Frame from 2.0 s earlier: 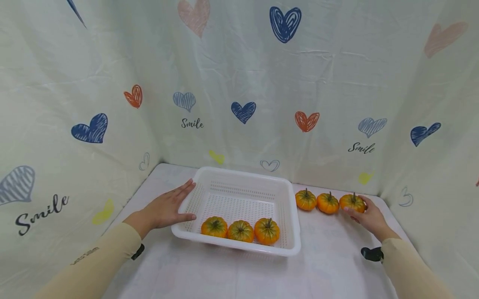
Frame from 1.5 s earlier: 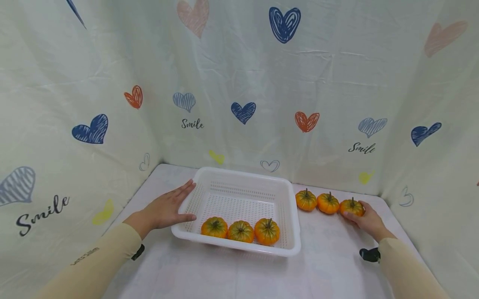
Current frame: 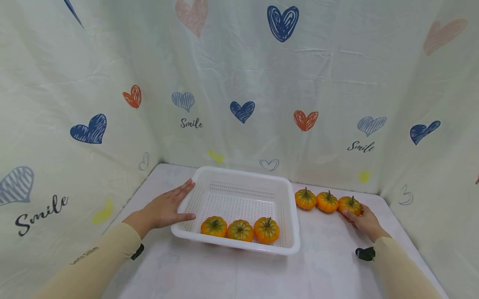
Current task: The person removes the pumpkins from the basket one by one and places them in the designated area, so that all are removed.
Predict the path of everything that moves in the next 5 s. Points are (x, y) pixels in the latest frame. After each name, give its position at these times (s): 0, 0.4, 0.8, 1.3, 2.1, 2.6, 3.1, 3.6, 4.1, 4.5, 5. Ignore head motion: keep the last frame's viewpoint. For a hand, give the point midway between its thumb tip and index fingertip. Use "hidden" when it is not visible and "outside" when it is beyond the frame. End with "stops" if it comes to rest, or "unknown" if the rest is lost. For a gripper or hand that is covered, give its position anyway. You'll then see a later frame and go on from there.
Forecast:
right hand: (355, 209) (355, 208) (355, 209) (355, 208) (355, 209) (361, 211) (375, 193) (334, 165) (278, 163) (242, 174) (222, 194)

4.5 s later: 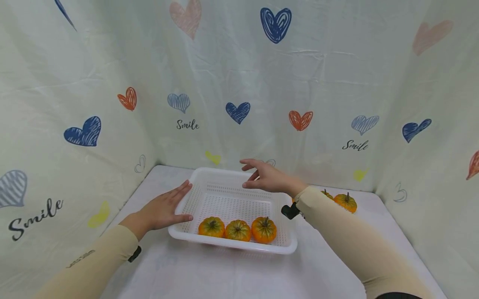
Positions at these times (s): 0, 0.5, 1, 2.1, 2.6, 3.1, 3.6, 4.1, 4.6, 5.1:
small orange pumpkin: (211, 228) (211, 228) (211, 228) (211, 227) (212, 221) (215, 213) (215, 213) (217, 212) (222, 203) (229, 197)
right hand: (239, 175) (219, 195) (213, 211) (209, 228) (211, 220) (214, 212) (212, 214) (214, 212) (219, 205) (226, 197)

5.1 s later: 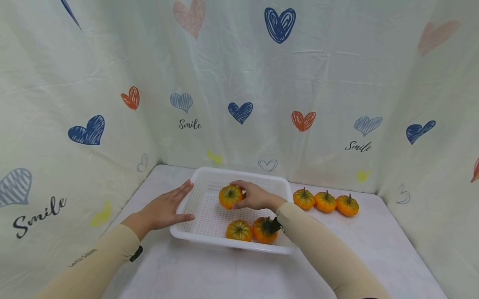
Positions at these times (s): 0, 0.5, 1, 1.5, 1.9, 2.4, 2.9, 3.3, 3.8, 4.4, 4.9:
small orange pumpkin: (231, 197) (239, 190) (258, 182) (274, 179) (294, 178) (309, 188) (312, 203) (308, 216) stops
right hand: (228, 197) (236, 190) (255, 182) (272, 178) (293, 178) (309, 188) (311, 203) (308, 217) (306, 221) stops

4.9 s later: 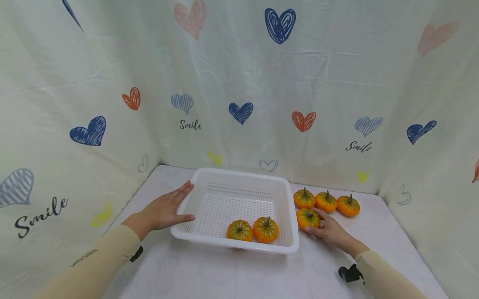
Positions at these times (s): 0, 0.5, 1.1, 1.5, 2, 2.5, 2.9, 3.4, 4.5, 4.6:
right hand: (308, 221) (308, 222) (308, 222) (308, 222) (308, 221) (308, 221) (308, 222) (313, 223) (268, 180) (256, 183)

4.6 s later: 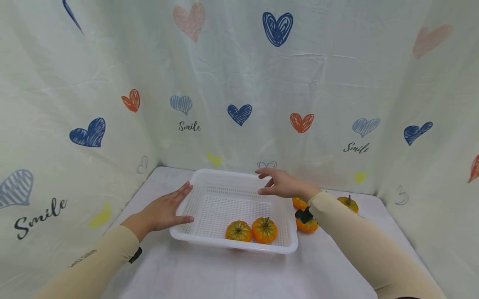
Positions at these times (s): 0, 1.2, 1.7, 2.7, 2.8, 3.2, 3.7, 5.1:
small orange pumpkin: (239, 233) (239, 233) (233, 229) (231, 221) (231, 219) (230, 215) (230, 215) (236, 206)
right hand: (254, 184) (238, 222) (235, 220) (232, 220) (232, 218) (229, 215) (229, 216) (234, 207)

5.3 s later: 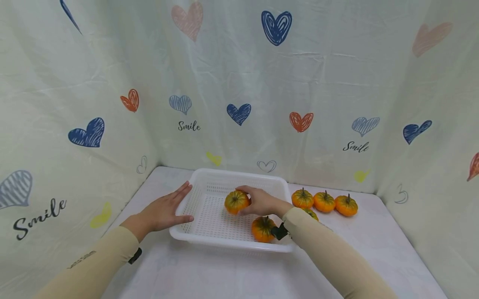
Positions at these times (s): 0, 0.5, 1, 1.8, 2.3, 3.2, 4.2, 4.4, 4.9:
small orange pumpkin: (237, 203) (243, 195) (250, 190) (261, 184) (283, 182) (310, 195) (328, 207) (329, 209) (332, 215)
right hand: (234, 203) (241, 196) (247, 192) (259, 185) (281, 182) (310, 195) (328, 207) (330, 210) (332, 216)

